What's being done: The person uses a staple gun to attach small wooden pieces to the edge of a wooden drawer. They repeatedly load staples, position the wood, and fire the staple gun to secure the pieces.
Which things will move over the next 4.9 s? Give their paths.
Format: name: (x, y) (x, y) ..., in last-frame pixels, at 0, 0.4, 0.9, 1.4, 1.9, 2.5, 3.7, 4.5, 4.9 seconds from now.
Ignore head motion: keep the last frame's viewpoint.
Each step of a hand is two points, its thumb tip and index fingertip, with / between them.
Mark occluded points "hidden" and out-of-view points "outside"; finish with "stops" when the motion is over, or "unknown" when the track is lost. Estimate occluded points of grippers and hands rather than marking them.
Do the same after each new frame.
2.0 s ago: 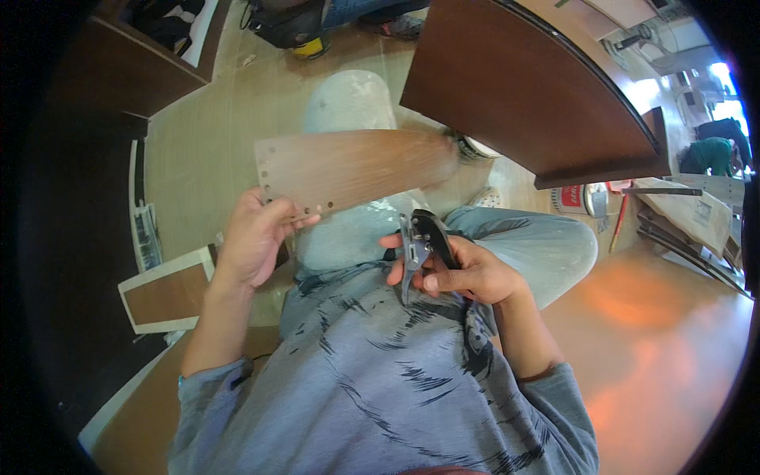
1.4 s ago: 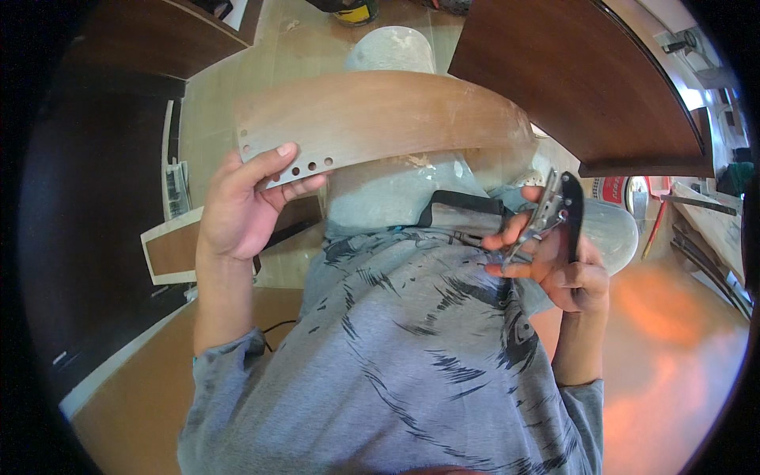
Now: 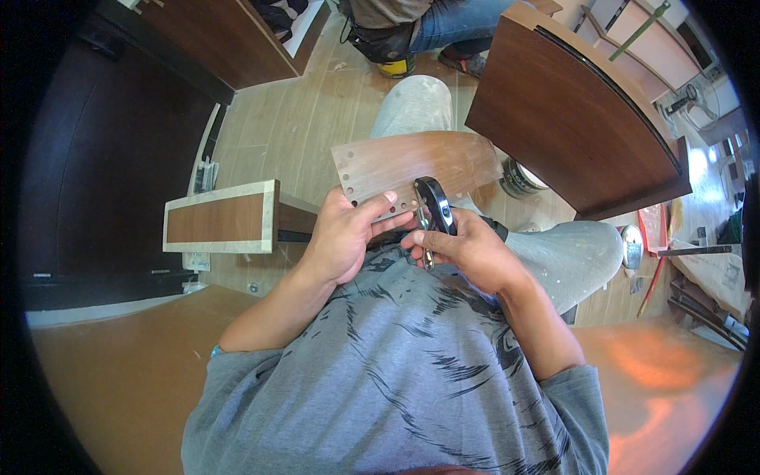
wood-grain laminate strip with punched holes: (416, 163) (413, 163) (409, 166) (408, 162) (408, 158) (406, 157) (424, 130) (428, 133) (429, 136)
black and chrome hand punch: (431, 214) (425, 212) (417, 210) (423, 208) (440, 216) (478, 224) (485, 228) (482, 235) (480, 236)
left hand: (391, 192)/(400, 181) (388, 196)/(389, 176) (381, 197)/(381, 175) (381, 192)/(386, 174) (374, 180)/(376, 163) (375, 173)/(377, 157) (366, 124)/(371, 108) (371, 125)/(371, 108) (373, 128)/(373, 110)
right hand: (415, 237)/(413, 235) (406, 230)/(410, 240) (393, 233)/(409, 242) (406, 221)/(404, 236) (448, 224)/(423, 226) (492, 243)/(457, 236) (484, 256)/(483, 241) (489, 260)/(493, 250) (485, 261)/(486, 250)

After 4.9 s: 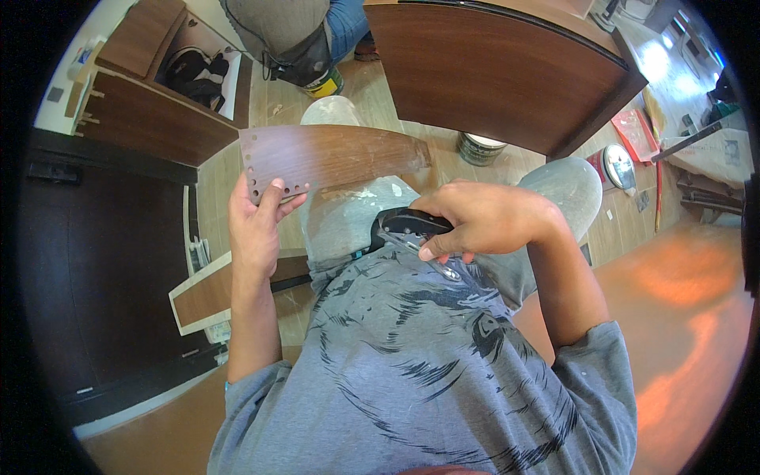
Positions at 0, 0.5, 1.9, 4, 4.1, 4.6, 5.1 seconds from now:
wood-grain laminate strip with punched holes: (336, 157) (347, 161) (366, 172) (354, 121) (363, 117) (392, 156) (392, 156)
black and chrome hand punch: (413, 233) (386, 221) (356, 224) (439, 203) (456, 193) (521, 164) (515, 181)
left hand: (280, 176)/(280, 157) (296, 190)/(295, 176) (317, 209)/(328, 212) (263, 135)/(271, 135) (276, 116)/(280, 118) (369, 226)/(378, 207) (359, 216)/(380, 202)
right hand: (423, 258)/(429, 243) (403, 259)/(372, 209) (342, 252)/(340, 247) (452, 233)/(411, 212) (469, 224)/(426, 200) (525, 188)/(486, 158) (520, 208)/(482, 170)

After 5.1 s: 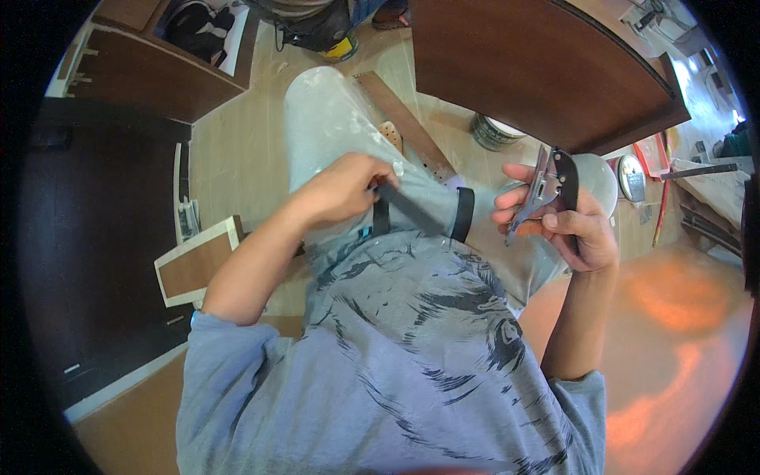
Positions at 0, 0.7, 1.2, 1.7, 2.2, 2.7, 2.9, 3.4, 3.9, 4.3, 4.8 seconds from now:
black and chrome hand punch: (550, 190) (508, 142) (505, 143) (501, 144) (498, 141) (488, 145) (472, 153) (441, 140) (378, 115) (306, 108) (315, 132)
left hand: (366, 195)/(390, 182) (496, 129)/(503, 121) (501, 138)/(506, 120) (500, 137)/(501, 122) (489, 130)/(495, 114) (478, 115)/(493, 107) (461, 117)/(481, 122) (437, 103)/(445, 109) (374, 85)/(385, 85) (297, 77)/(318, 72) (308, 102)/(323, 100)
right hand: (553, 222)/(513, 169) (505, 150)/(493, 141) (520, 147)/(489, 127) (515, 146)/(485, 126) (506, 146)/(489, 126) (506, 139)/(474, 129) (484, 133)/(451, 129) (641, 211)/(629, 196) (556, 247)/(555, 245) (523, 280)/(524, 279) (562, 260)/(566, 272)

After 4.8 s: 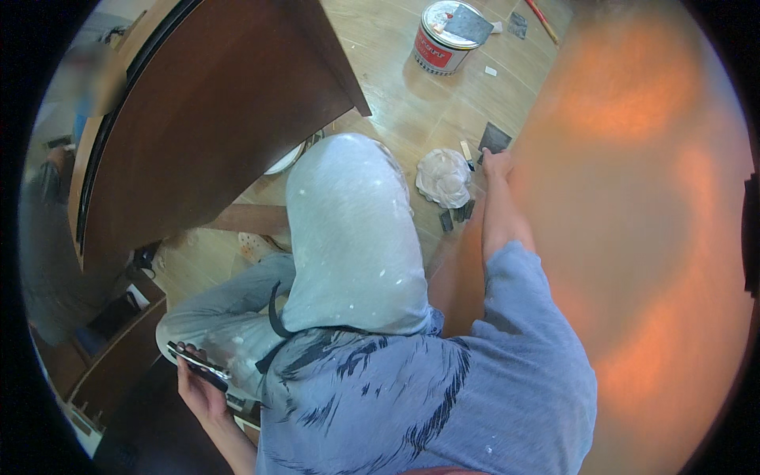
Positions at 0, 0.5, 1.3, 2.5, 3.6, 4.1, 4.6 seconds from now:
black and chrome hand punch: (199, 365) (209, 357) (214, 345) (249, 334) (244, 341) (240, 337) (237, 348)
small wooden-handled paintbrush: (467, 154) (433, 173) (185, 337) (195, 352) (199, 349) (226, 336) (246, 345)
left hand: (178, 361)/(180, 344) (184, 348)/(185, 326) (192, 343)/(211, 320) (226, 325)/(251, 307) (223, 332)/(245, 322) (246, 339)/(245, 315) (241, 355)/(233, 322)
right hand: (484, 148)/(499, 152) (462, 152)/(470, 152) (245, 263)/(236, 247) (238, 318)/(227, 311) (245, 314)/(240, 309) (250, 303)/(234, 304) (253, 308)/(242, 319)

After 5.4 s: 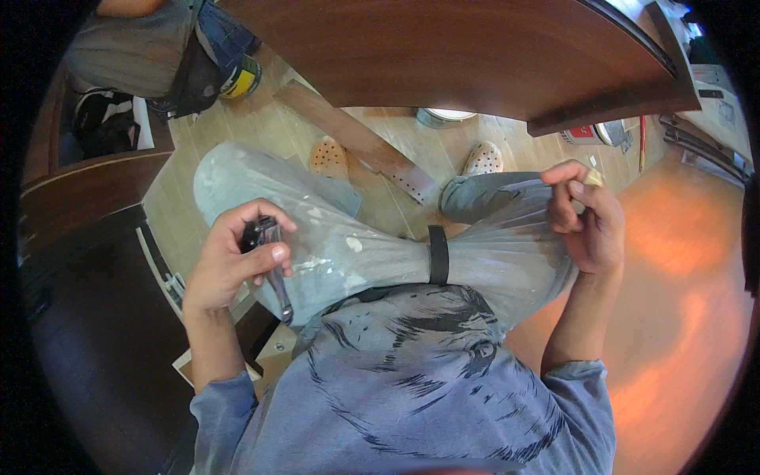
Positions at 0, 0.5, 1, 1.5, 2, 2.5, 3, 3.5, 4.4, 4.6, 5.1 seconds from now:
black and chrome hand punch: (267, 255) (245, 237) (231, 268) (231, 257) (234, 261) (199, 277) (201, 276) (201, 278) (438, 239) (393, 240) (367, 228)
small wooden-handled paintbrush: (591, 180) (628, 175) hidden hidden hidden hidden hidden hidden (603, 212) (519, 206) (487, 195)
left hand: (288, 246)/(286, 227) (239, 229)/(263, 214) (217, 259)/(238, 241) (217, 250)/(239, 236) (220, 247)/(240, 235) (191, 252)/(201, 240) (192, 254)/(203, 242) (191, 256)/(201, 243) (464, 257)/(473, 172) (415, 257)/(421, 176) (381, 240)/(385, 171)
right hand: (581, 183)/(546, 175) (608, 179)/(598, 184) (513, 160)/(514, 157) (500, 150)/(501, 151) (502, 156)/(507, 160) (505, 167)/(504, 166) (498, 156)/(499, 152) (505, 160)/(505, 160) (546, 194)/(547, 177) (451, 212)/(448, 187) (412, 210)/(408, 184)

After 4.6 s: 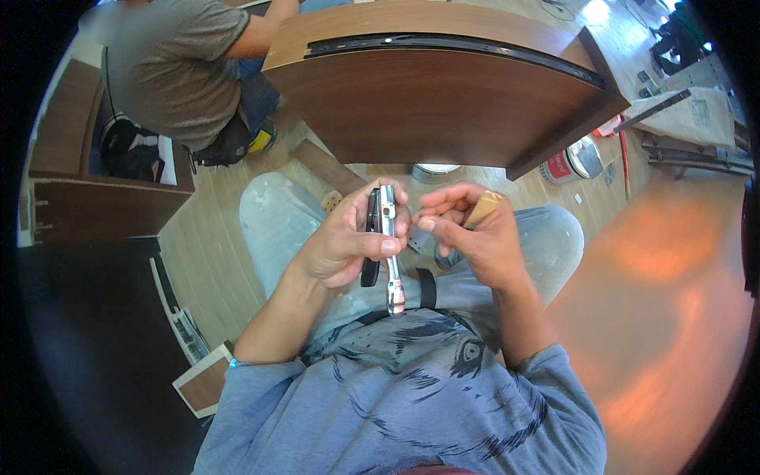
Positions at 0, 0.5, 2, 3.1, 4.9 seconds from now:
black and chrome hand punch: (384, 240) (365, 236) hidden (608, 364) (182, 320)
small wooden-handled paintbrush: (477, 214) (453, 209) hidden hidden hidden
left hand: (398, 248)/(403, 197) (375, 241)/(379, 197) (313, 239)/(304, 226) outside/(298, 443) (190, 283)/(196, 295)
right hand: (426, 221)/(424, 206) (398, 222)/(396, 206) (446, 253)/(437, 248) (596, 378)/(597, 375) (444, 380)/(446, 370)

